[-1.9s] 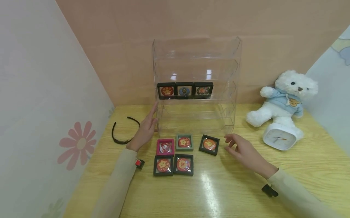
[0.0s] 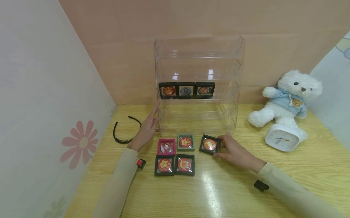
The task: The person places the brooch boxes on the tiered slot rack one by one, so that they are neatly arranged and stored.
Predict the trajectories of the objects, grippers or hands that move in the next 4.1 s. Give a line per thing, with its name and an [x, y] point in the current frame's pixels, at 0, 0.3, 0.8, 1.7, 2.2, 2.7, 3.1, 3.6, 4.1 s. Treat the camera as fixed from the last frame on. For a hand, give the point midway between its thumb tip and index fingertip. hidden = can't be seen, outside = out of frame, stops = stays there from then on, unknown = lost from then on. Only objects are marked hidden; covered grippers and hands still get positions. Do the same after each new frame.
black brooch box with orange badge: [210, 145] [210, 146] [211, 147] [212, 149] [212, 149] [214, 146] [219, 137] [224, 119] [229, 98]
right hand: [219, 148] [220, 149] [221, 150] [223, 147] [223, 147] [225, 144] [232, 135] [240, 116] [246, 94]

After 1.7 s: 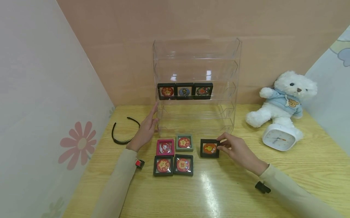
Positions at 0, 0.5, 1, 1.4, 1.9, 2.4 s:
black brooch box with orange badge: [210, 148] [210, 149] [212, 146] [217, 137] [222, 119] [227, 98]
right hand: [221, 146] [222, 147] [224, 144] [230, 135] [237, 116] [243, 94]

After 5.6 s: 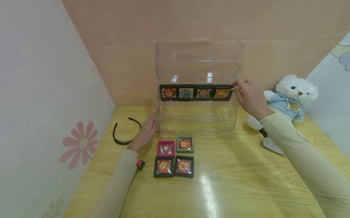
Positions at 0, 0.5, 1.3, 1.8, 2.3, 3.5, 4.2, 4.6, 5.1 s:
right hand: [236, 87] [236, 87] [220, 148] [208, 170] [197, 168] stops

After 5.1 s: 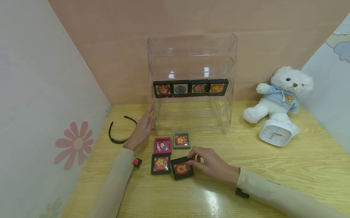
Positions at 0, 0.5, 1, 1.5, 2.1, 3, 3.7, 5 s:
black brooch box with red badge: [182, 168] [182, 161] [182, 147] [181, 136] [174, 123] [173, 107] [171, 104] [164, 109]
right hand: [191, 164] [191, 158] [191, 144] [191, 132] [183, 119] [182, 102] [179, 99] [171, 105]

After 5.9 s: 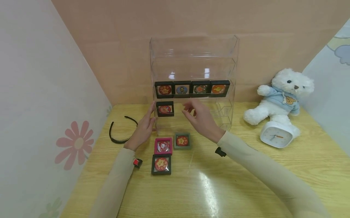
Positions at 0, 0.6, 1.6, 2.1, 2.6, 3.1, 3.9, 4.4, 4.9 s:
right hand: [185, 109] [193, 138] [192, 144] [190, 145] [188, 144] [188, 145] [189, 146] [190, 145] [192, 137]

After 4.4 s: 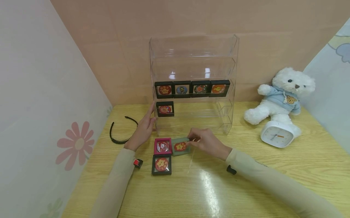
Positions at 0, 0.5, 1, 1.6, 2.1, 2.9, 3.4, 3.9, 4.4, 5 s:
green brooch box with red star badge: [180, 146] [182, 137] [188, 117] [185, 105] [183, 107] stops
right hand: [190, 145] [192, 137] [200, 115] [196, 103] [192, 104] [192, 105] [195, 105] [191, 138] [195, 152] [183, 150]

